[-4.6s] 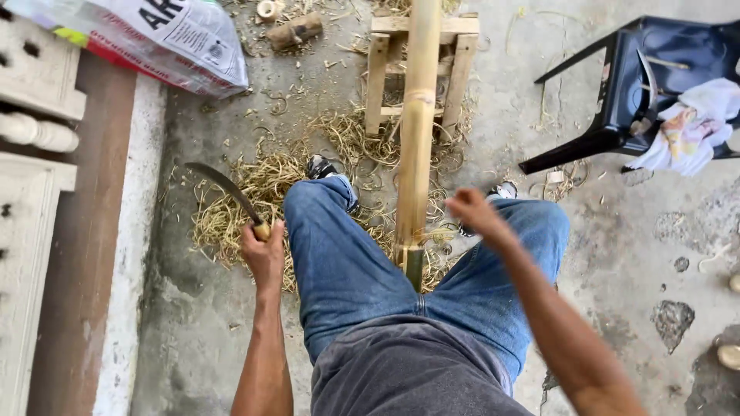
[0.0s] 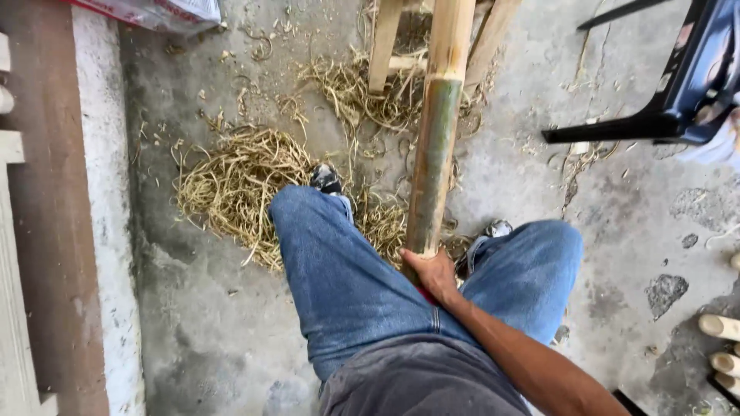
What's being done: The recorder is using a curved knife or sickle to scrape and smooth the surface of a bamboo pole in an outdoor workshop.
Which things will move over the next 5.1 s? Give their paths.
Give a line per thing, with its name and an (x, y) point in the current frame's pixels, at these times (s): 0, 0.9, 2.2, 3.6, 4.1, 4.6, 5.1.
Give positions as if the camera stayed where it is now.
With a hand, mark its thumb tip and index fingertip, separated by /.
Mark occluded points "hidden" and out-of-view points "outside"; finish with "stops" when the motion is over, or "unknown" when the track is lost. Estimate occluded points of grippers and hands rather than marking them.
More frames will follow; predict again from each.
curved sickle with wooden handle: hidden (237, 256) (451, 27) (454, 42) (452, 89) (443, 172) (430, 227)
long partly green bamboo pole: (441, 116) (440, 154) (450, 106) stops
right hand: (404, 250)/(426, 249) (399, 234)/(435, 224) (471, 40)/(481, 38) (472, 55)/(479, 55) (461, 102)/(477, 104) (456, 181)/(467, 186) (446, 233)/(458, 232)

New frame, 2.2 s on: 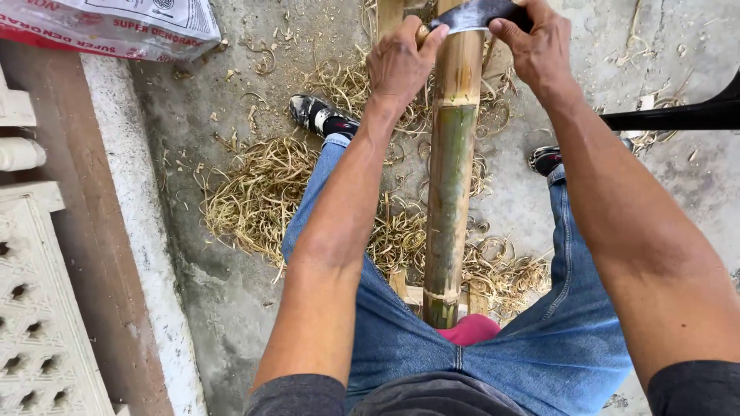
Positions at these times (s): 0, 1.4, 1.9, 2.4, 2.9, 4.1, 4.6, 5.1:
curved sickle with wooden handle: (466, 16) (470, 36) (472, 94) (466, 193) (456, 253) (477, 218) (484, 208) (478, 213)
left hand: (443, 37)/(421, 54) (447, 62)/(423, 70) (448, 114)/(423, 113) (447, 215)/(425, 212) (431, 276)/(412, 262) (446, 265)/(430, 254) (450, 260)/(434, 247) (447, 258)/(433, 246)
right hand: (493, 27)/(506, 21) (495, 48)/(505, 44) (485, 105)/(506, 103) (484, 199)/(497, 201) (476, 254)/(491, 250) (501, 202)/(518, 198) (508, 187)/(525, 187) (503, 206)/(521, 200)

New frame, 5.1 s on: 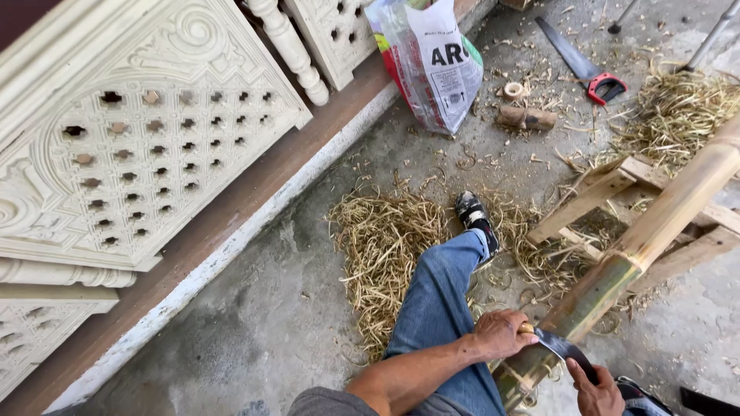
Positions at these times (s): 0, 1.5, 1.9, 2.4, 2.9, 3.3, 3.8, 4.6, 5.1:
curved sickle with wooden handle: (558, 344) (564, 324) (606, 259) (618, 251) (590, 287) (559, 343) (570, 299) (570, 316) (496, 393)
left hand: (535, 343)/(523, 332) (552, 319)/(536, 311) (585, 256)/(569, 249) (601, 246)/(585, 238) (575, 282)/(561, 271) (548, 335)/(537, 320) (555, 291)/(537, 287) (555, 308)/(539, 298) (489, 384)/(475, 373)
right hand: (570, 363)/(580, 375) (586, 339)/(593, 342) (618, 274)/(632, 285) (624, 265)/(636, 277) (595, 302)/(609, 317) (561, 360)/(567, 375) (584, 314)/(586, 318) (578, 328)/(590, 341) (505, 415)/outside

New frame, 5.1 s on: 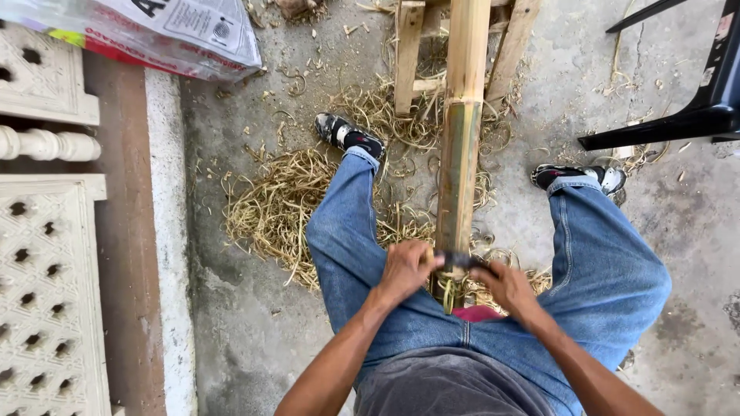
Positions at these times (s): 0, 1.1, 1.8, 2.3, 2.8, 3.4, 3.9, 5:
curved sickle with wooden handle: (458, 260) (463, 145) (455, 157) (460, 93) (453, 210) (456, 102) (456, 114) (473, 93)
left hand: (443, 263)/(430, 262) (446, 154)/(431, 154) (438, 164)/(429, 166) (441, 103)/(429, 101) (435, 214)/(424, 207) (437, 113)/(428, 116) (438, 122)/(426, 116) (451, 106)/(436, 107)
right hand: (477, 269)/(480, 273) (477, 152)/(499, 157) (477, 163)/(482, 165) (479, 99)/(496, 101) (468, 219)/(487, 225) (473, 107)/(486, 113) (475, 119)/(491, 123) (489, 98)/(493, 97)

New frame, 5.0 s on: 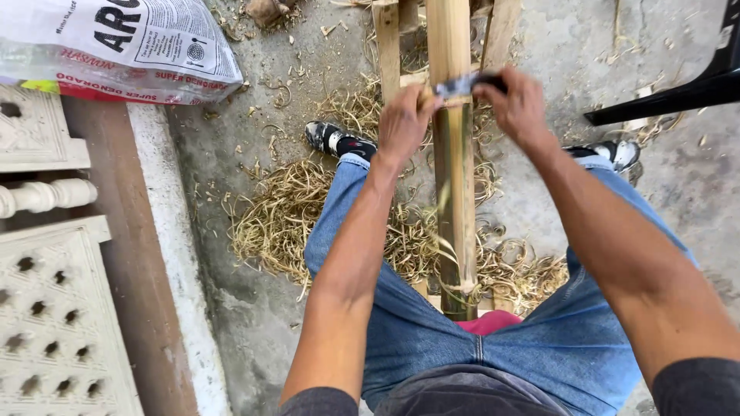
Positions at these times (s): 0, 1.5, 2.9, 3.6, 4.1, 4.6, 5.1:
curved sickle with wooden handle: (460, 86) (476, 265) (470, 103) (479, 280) (455, 94) (468, 193) (459, 243)
left hand: (439, 104)/(423, 107) (461, 270)/(445, 261) (458, 124)/(436, 124) (469, 291)/(455, 280) (436, 113)/(419, 112) (454, 210)/(437, 200) (442, 258)/(428, 253)
right hand: (478, 89)/(484, 86) (490, 263)/(503, 264) (478, 109)/(491, 102) (490, 281)/(499, 278) (470, 99)/(478, 94) (483, 197)/(493, 196) (475, 246)/(482, 245)

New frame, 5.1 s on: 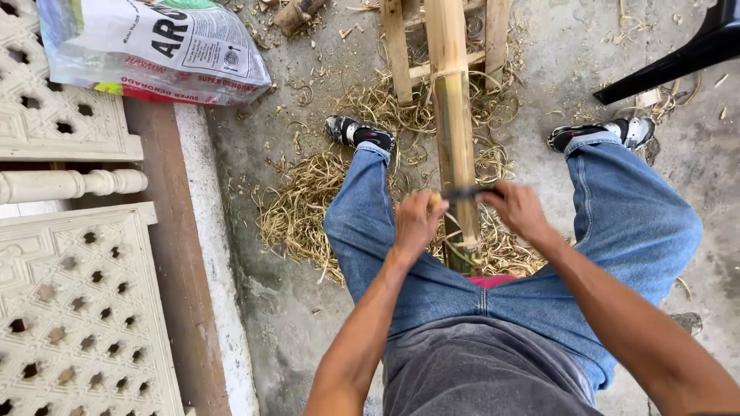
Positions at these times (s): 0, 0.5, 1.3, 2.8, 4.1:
curved sickle with wooden handle: (465, 193) (462, 158) (464, 199) (316, 186) (355, 151)
long partly green bamboo pole: (454, 121) (454, 121) (454, 121) (457, 30) (448, 39)
left hand: (448, 206)/(435, 203) (447, 172)/(433, 172) (446, 212)/(434, 210) (321, 227)/(340, 229) (357, 213)/(354, 220)
right hand: (480, 195)/(488, 198) (477, 160)/(492, 160) (480, 203)/(498, 205) (442, 208)/(479, 198) (444, 219)/(476, 207)

